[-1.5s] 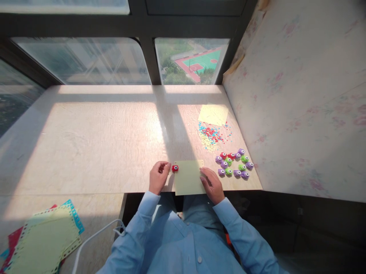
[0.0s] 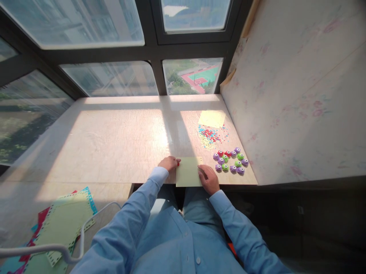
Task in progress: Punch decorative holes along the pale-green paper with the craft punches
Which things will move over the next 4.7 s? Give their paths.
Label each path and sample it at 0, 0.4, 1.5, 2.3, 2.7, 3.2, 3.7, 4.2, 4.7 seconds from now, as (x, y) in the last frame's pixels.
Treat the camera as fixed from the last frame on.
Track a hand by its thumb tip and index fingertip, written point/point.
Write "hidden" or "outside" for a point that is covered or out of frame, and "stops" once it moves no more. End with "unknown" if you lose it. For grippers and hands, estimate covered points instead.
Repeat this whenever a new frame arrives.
red craft punch: (178, 163) (176, 163) (174, 159) (187, 176) (203, 174) (206, 163) (203, 162) stops
left hand: (179, 160)/(176, 166) (178, 159)/(174, 167) (171, 163)/(177, 157) (192, 178)/(188, 174) (200, 181)/(202, 173) (199, 173)/(196, 162) stops
right hand: (201, 172)/(198, 167) (200, 173)/(196, 168) (200, 173)/(196, 169) (196, 179)/(194, 174) (203, 175)/(204, 171) (207, 165)/(204, 163) (204, 165)/(200, 161) (206, 163)/(203, 162) (204, 163)/(200, 161)

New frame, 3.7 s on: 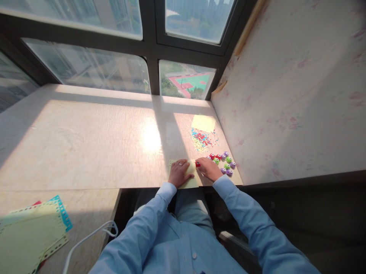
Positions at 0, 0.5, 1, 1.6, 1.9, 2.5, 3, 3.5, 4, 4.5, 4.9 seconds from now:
right hand: (199, 167)/(195, 163) (200, 166)/(198, 164) (199, 165)/(194, 164) (196, 168)/(194, 166) (195, 165)/(194, 165) stops

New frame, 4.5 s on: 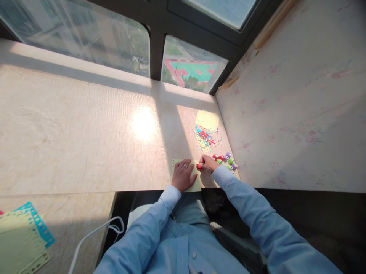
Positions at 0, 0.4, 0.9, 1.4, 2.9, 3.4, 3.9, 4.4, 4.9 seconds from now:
red craft punch: (199, 167) (199, 167) (203, 165) (217, 165) (223, 178) stops
left hand: (196, 174)/(194, 166) (195, 175)/(194, 167) (195, 175)/(194, 168) (194, 175)/(194, 168) (195, 173)/(194, 167) (199, 181)/(196, 167) (197, 181)/(195, 171) (198, 185)/(195, 170) (198, 185)/(193, 168)
right hand: (200, 166)/(202, 164) (199, 166)/(203, 164) (203, 165)/(201, 164) (218, 165)/(215, 162) (216, 188)/(213, 184) (217, 188)/(213, 184) (208, 183)/(206, 176) (202, 172)/(199, 168) (200, 173)/(196, 168)

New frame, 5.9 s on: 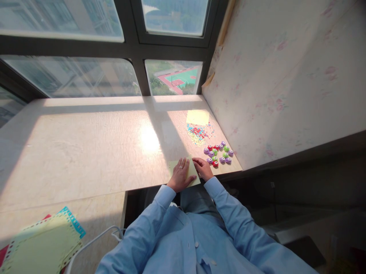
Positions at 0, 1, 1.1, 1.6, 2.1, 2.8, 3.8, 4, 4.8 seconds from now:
pale-green paper sheet: (184, 173) (187, 179) (186, 179) (186, 177) (187, 176) (186, 178) (185, 183) (185, 184) (188, 185)
left hand: (195, 176)/(189, 160) (195, 177)/(190, 164) (194, 175)/(190, 164) (183, 166)/(187, 162) (186, 170)/(187, 165) (184, 171)/(186, 168) (184, 170)/(184, 173) stops
right hand: (193, 161)/(190, 160) (193, 165)/(189, 163) (193, 165)/(189, 163) (190, 165)/(185, 161) (187, 167)/(184, 165) (186, 168)/(184, 168) (187, 174)/(184, 174) (187, 174)/(184, 175) (189, 177)/(186, 177)

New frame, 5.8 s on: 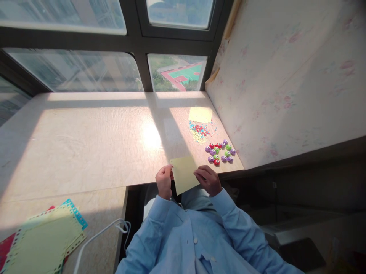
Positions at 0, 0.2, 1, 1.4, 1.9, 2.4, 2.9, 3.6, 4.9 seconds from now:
pale-green paper sheet: (185, 175) (182, 173) (179, 169) (179, 170) (179, 169) (176, 152) (190, 172) (182, 173) (178, 166)
purple craft punch: (211, 160) (211, 160) (211, 160) (211, 160) (211, 160) (211, 160) (211, 160) (211, 160) (194, 161)
left hand: (172, 165)/(174, 167) (168, 165)/(169, 167) (167, 162)/(165, 163) (168, 162)/(165, 164) (167, 162)/(164, 164) (177, 164)/(176, 164) (182, 175)/(180, 168) (173, 175)/(172, 175) (190, 172)/(186, 163)
right hand: (197, 174)/(195, 174) (204, 163)/(202, 164) (202, 138)/(206, 134) (190, 152)/(189, 152) (198, 150)/(196, 154) (190, 162)/(188, 160) (199, 171)/(197, 168) (210, 170)/(207, 168) (195, 162)/(192, 159)

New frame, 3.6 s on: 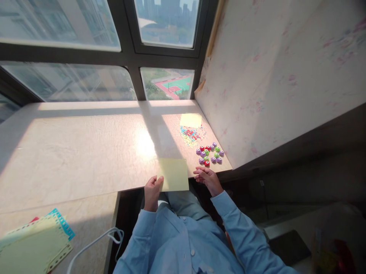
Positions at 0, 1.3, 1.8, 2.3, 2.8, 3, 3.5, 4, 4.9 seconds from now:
purple craft punch: (201, 161) (185, 164) (184, 163) (183, 160) (183, 163) (184, 164) (183, 162) (183, 163) (185, 160)
left hand: (164, 177)/(163, 177) (181, 174)/(178, 166) (182, 175)/(178, 166) (182, 174)/(177, 165) (176, 171)/(175, 165) (176, 171)/(176, 165) (176, 173)/(176, 166) (173, 169)/(172, 162) (173, 166)/(173, 163)
right hand: (199, 170)/(196, 168) (186, 164)/(183, 161) (185, 164)/(182, 160) (183, 161)/(182, 160) (184, 166)/(183, 162) (184, 166)/(183, 163) (184, 164)/(183, 162) (185, 165)/(183, 162) (186, 161)/(185, 157)

